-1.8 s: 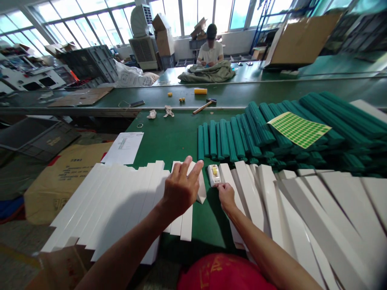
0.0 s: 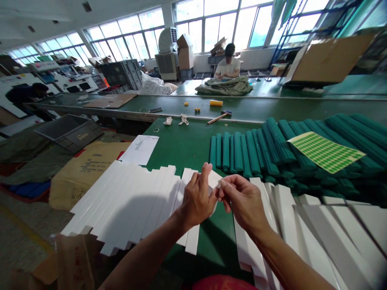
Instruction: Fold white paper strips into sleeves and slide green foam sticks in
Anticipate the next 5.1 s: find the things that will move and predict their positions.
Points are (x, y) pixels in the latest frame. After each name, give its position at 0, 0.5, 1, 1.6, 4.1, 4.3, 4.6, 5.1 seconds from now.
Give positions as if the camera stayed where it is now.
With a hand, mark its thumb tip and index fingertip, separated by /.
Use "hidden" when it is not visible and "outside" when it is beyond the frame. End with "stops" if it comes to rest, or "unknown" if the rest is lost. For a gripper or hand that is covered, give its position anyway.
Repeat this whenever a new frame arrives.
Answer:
white paper sleeve box: (213, 185) (211, 185) (222, 195) (196, 216) (165, 216) stops
white paper sleeve box: (243, 238) (243, 238) (243, 238) (243, 238) (243, 238) (243, 238) (254, 203) hidden
left hand: (215, 188)/(208, 164) (215, 189)/(221, 176) (225, 211)/(229, 186) (126, 254)/(114, 247) unknown
right hand: (220, 180)/(221, 188) (217, 183)/(225, 193) (219, 201)/(220, 188) (194, 183)/(201, 197) (199, 215)/(204, 206) (234, 234)/(234, 214) (243, 221)/(240, 209) (266, 217)/(257, 196)

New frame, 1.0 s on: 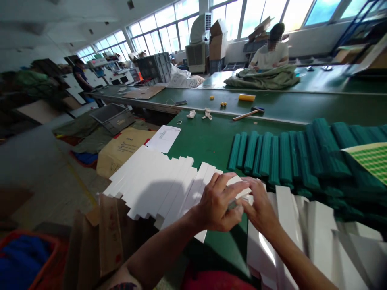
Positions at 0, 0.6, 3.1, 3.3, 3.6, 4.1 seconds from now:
white paper sleeve box: (241, 194) (210, 210) (180, 202) stops
white paper sleeve box: (260, 246) (260, 246) (260, 246) (260, 246) (279, 208) hidden
left hand: (242, 210)/(251, 187) (147, 223)/(139, 215) unknown
right hand: (236, 200)/(240, 188) (212, 178)/(217, 193) (213, 209)/(219, 203) (248, 238)/(251, 219) (261, 229)/(259, 215) (291, 232)/(284, 207)

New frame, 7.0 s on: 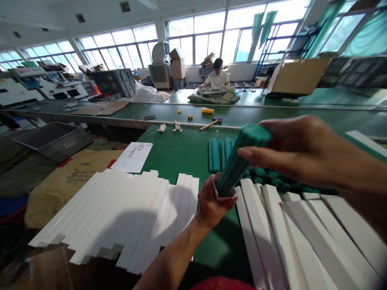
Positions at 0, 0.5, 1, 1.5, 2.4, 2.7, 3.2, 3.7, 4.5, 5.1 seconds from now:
white paper sleeve box: (223, 193) (212, 186) (216, 182) (217, 191) (216, 192) (215, 193) (215, 191) (212, 194) (207, 192) (202, 191)
bundle of green sticks: (237, 164) (210, 185) (215, 186) hidden hidden hidden hidden hidden hidden hidden
left hand: (235, 196)/(213, 175) (225, 195)/(201, 176) (211, 187)/(214, 181) (215, 190)/(214, 173) (214, 186)/(217, 171) (210, 186)/(215, 173) (211, 186)/(217, 173) (211, 190)/(215, 176) (206, 186)/(210, 171) (202, 179)/(204, 172)
right hand: (246, 151)/(265, 152) (229, 174)/(217, 182) (221, 175)/(212, 172) (226, 181)/(216, 175) (204, 195)/(207, 175) (202, 195)/(204, 175) (235, 191)/(234, 191) (220, 191)/(220, 194) (218, 200)/(223, 204) (217, 197)/(220, 204)

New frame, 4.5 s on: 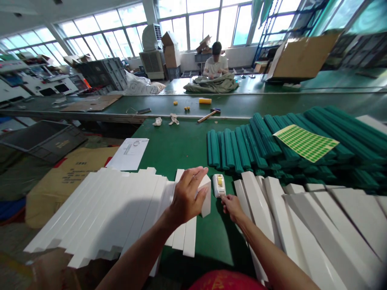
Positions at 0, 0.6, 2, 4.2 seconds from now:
white paper sleeve box: (205, 196) (200, 193) (213, 192) (181, 204)
white paper sleeve box: (245, 208) (245, 208) (245, 208) (206, 177)
left hand: (205, 187)/(208, 170) (199, 179)/(201, 171) (224, 211)/(221, 190) (215, 182)/(202, 171)
right hand: (218, 195)/(223, 199) (217, 195)/(220, 202) (212, 195)/(222, 201) (214, 169)/(212, 163)

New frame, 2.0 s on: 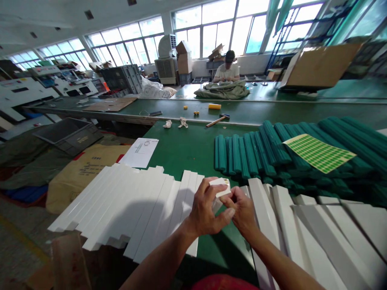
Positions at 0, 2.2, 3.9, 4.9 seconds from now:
white paper sleeve box: (220, 192) (195, 194) stops
white paper sleeve box: (258, 254) (214, 177) (241, 184) (242, 187)
bundle of green sticks: (222, 153) (222, 153) (307, 121) (260, 154)
left hand: (230, 208)/(227, 189) (222, 183)/(210, 172) (243, 193)/(231, 173) (244, 193)/(228, 171)
right hand: (219, 195)/(228, 202) (221, 172)/(219, 167) unknown

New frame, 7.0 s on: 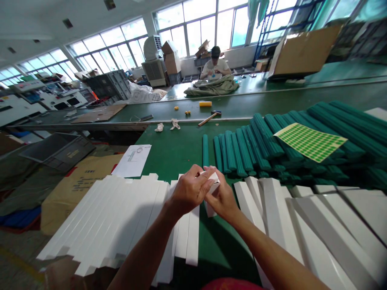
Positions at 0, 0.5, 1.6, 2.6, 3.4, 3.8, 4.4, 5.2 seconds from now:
white paper sleeve box: (211, 192) (211, 198) (208, 196) (206, 199) (208, 199) (210, 190) (180, 229) (175, 220)
white paper sleeve box: (248, 213) (248, 213) (248, 213) (248, 213) (248, 213) (248, 213) (248, 213) (203, 189)
left hand: (211, 181)/(215, 168) (212, 182)/(216, 168) (207, 182)/(213, 172) (205, 185)/(203, 170) (210, 191)/(206, 174) (217, 198)/(209, 181) (190, 186)/(184, 176) (224, 186)/(185, 169)
right hand: (203, 189)/(209, 167) (201, 187)/(204, 164) (223, 192)/(226, 194) (220, 198)/(224, 205) (207, 185)/(218, 182) (207, 196)/(214, 192) (284, 253)/(262, 243) (214, 195)/(216, 185)

